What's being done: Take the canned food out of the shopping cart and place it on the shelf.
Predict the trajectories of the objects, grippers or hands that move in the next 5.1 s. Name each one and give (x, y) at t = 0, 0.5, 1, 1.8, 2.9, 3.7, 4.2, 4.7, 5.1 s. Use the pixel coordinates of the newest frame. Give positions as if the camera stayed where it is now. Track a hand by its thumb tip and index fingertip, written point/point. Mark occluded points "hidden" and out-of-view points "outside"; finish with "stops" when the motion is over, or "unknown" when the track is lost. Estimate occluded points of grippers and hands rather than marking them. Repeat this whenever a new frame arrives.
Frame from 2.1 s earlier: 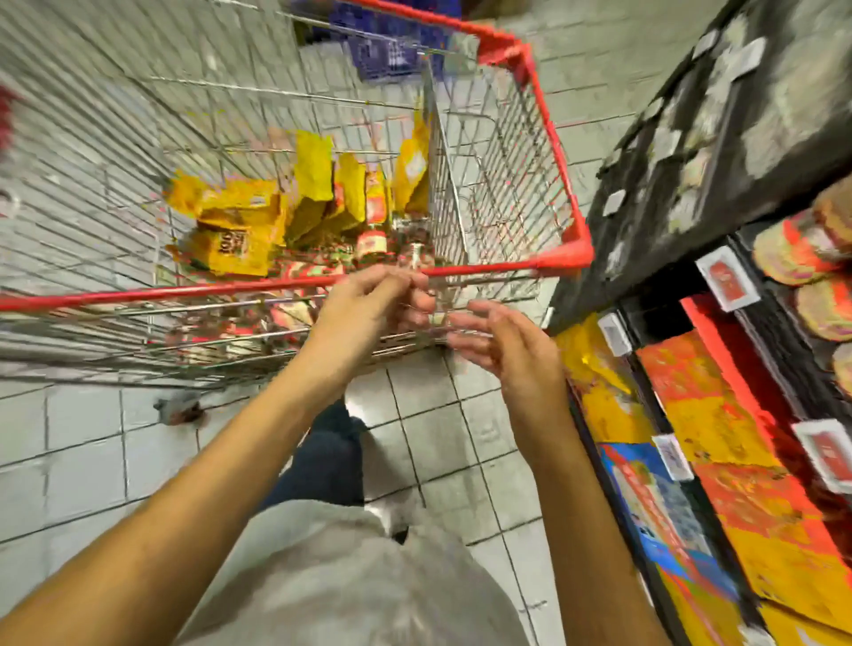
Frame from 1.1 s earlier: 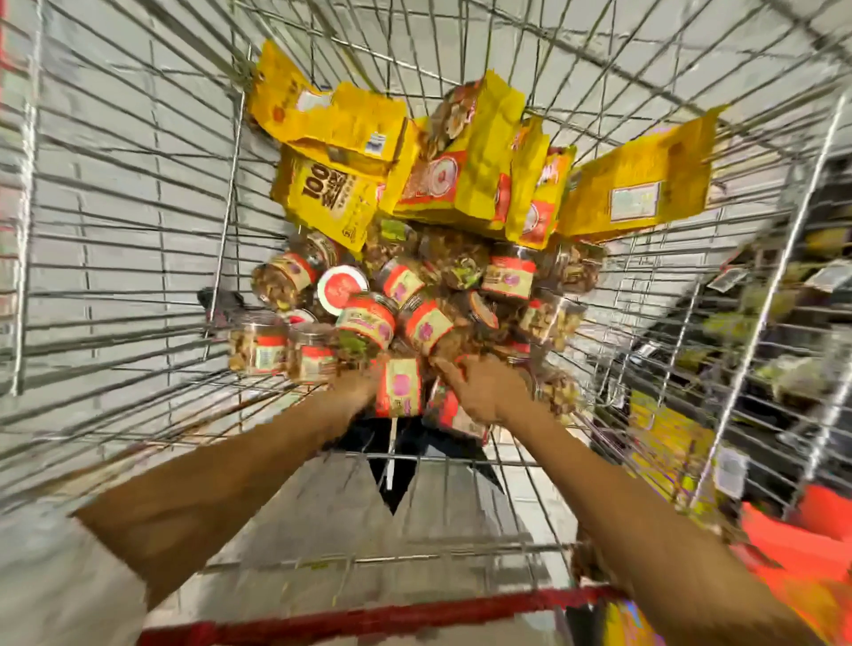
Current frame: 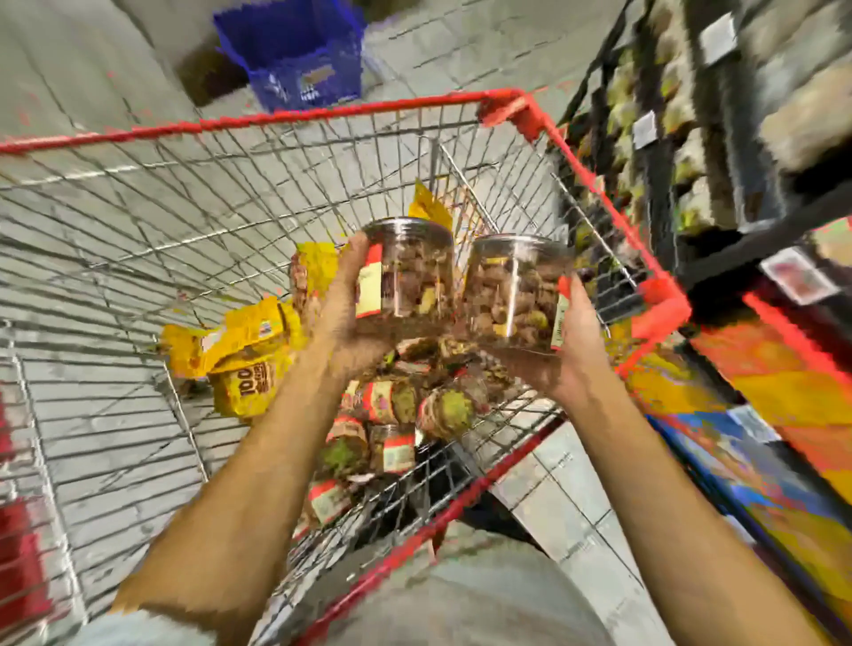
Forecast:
clear cashew jar with red and yellow label: (403, 276) outside outside outside outside stops
clear cashew jar with red and yellow label: (516, 293) outside outside outside outside outside outside outside outside
left hand: (393, 237)/(431, 260) outside outside outside outside outside outside outside outside
right hand: (567, 264)/(526, 285) outside outside outside outside outside outside outside outside

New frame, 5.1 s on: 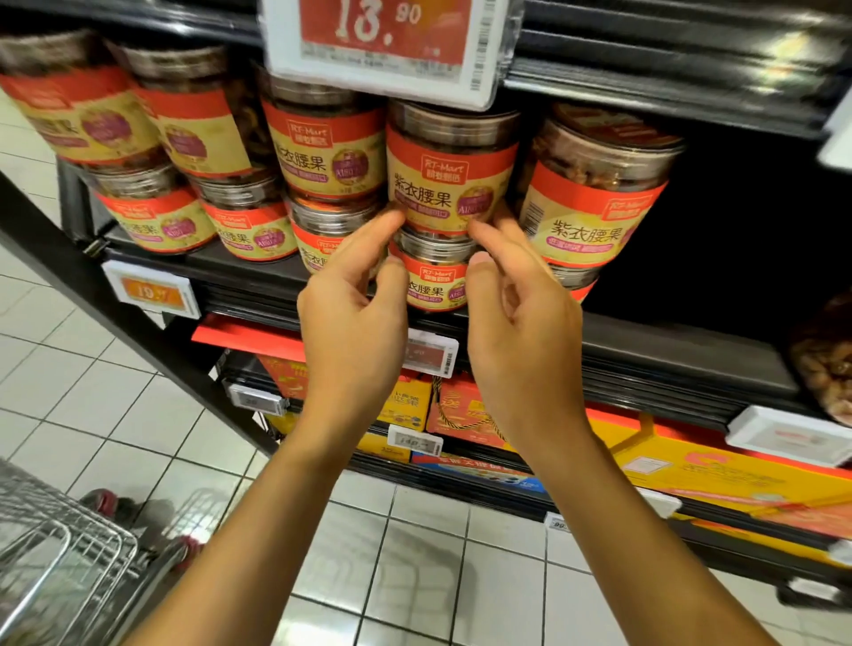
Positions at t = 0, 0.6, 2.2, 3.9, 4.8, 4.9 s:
clear cashew jar with red and yellow label: hidden hidden outside outside (817, 401) (799, 410)
right hand: (475, 259)/(465, 222) outside outside unknown

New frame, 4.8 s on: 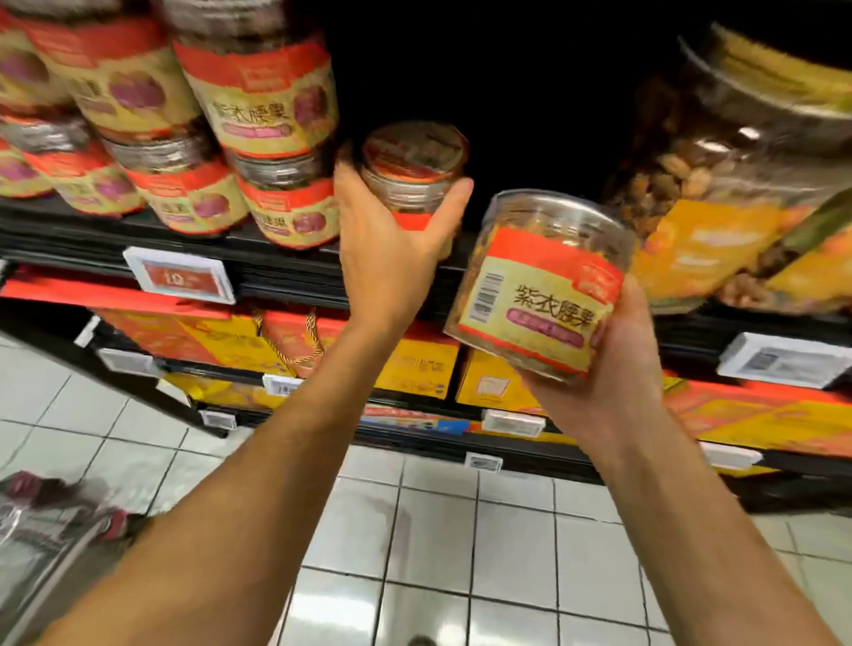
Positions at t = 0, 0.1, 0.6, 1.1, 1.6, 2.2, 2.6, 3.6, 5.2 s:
clear cashew jar with red and yellow label: (413, 180) (412, 179) (395, 126) (395, 126) (395, 126) (383, 217) (390, 214) (370, 213) (370, 213)
clear cashew jar with red and yellow label: (542, 284) (527, 294) (408, 249) (398, 118) (406, 99) (390, 108) stops
left hand: (457, 184)/(358, 157) (453, 191)/(354, 153) (464, 239)/(401, 182) (207, 39)/(317, 30) (307, 138)/(340, 111) (338, 206)/(348, 166) (332, 195)/(338, 162) unknown
right hand: (598, 255)/(538, 254) (590, 257)/(527, 256) (541, 165)/(414, 175) (571, 134)/(484, 117) (509, 136)/(465, 135) (485, 156)/(443, 148) (459, 152)/(431, 144) unknown

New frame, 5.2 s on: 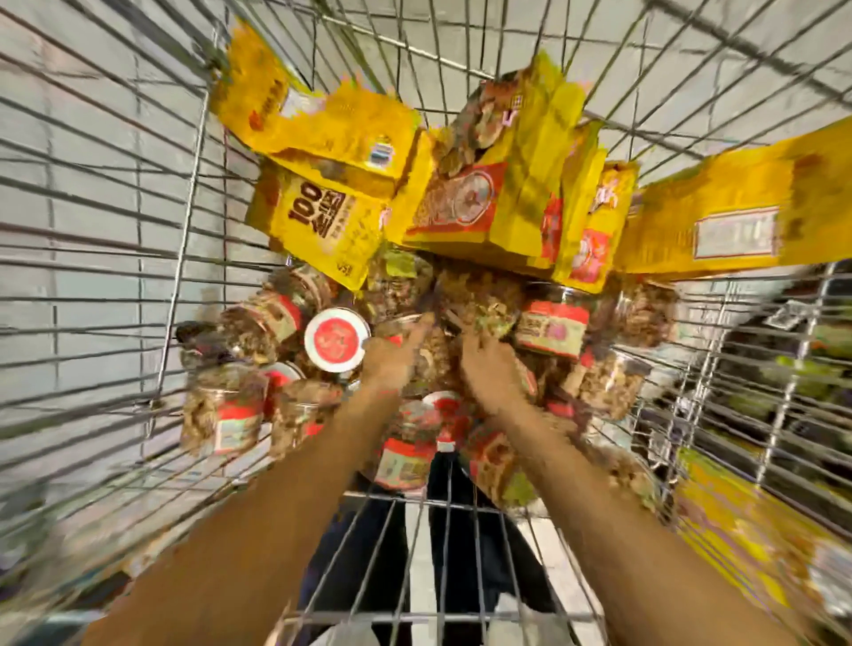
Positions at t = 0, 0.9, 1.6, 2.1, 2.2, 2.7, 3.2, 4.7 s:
clear cashew jar with red and yellow label: (403, 449) (415, 427) (795, 440) hidden hidden hidden outside outside
clear cashew jar with red and yellow label: (415, 352) (534, 401) outside hidden hidden outside outside outside
left hand: (422, 330)/(415, 356) (447, 454)/(415, 411) unknown
right hand: (479, 329)/(471, 333) (612, 340)/(536, 344) outside unknown

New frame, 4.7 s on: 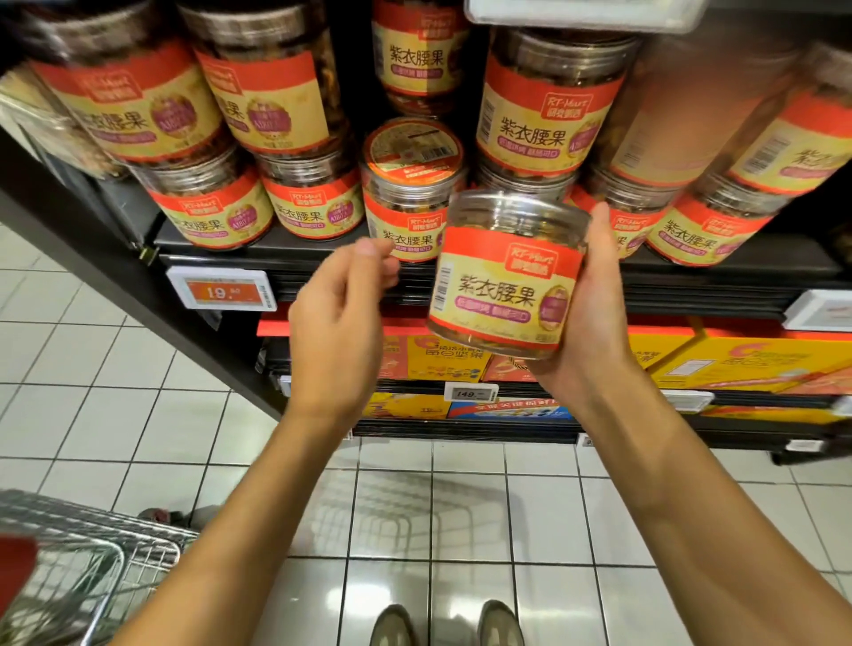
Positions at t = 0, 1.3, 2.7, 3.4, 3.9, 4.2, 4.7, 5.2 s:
clear cashew jar with red and yellow label: (506, 276) (412, 100) hidden hidden hidden hidden hidden hidden
left hand: (374, 235)/(405, 232) (323, 159)/(355, 126) unknown
right hand: (582, 198)/(494, 205) (490, 183)/(453, 153) unknown

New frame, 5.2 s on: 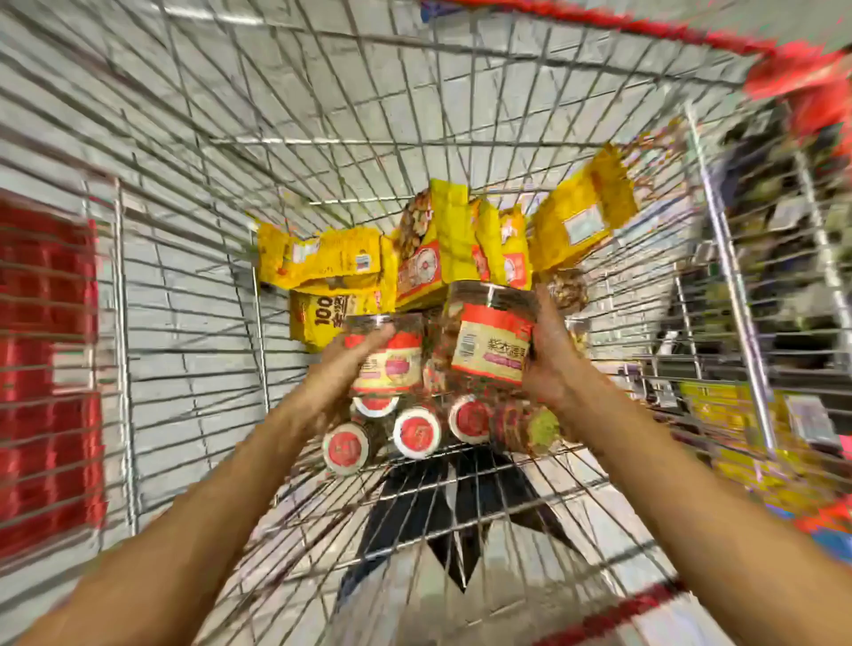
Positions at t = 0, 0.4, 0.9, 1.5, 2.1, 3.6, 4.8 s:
clear cashew jar with red and yellow label: (385, 354) outside outside outside outside outside outside
clear cashew jar with red and yellow label: (487, 333) outside outside outside outside outside outside
left hand: (403, 332)/(402, 324) outside outside outside outside outside outside
right hand: (548, 284)/(479, 301) outside outside outside outside outside outside

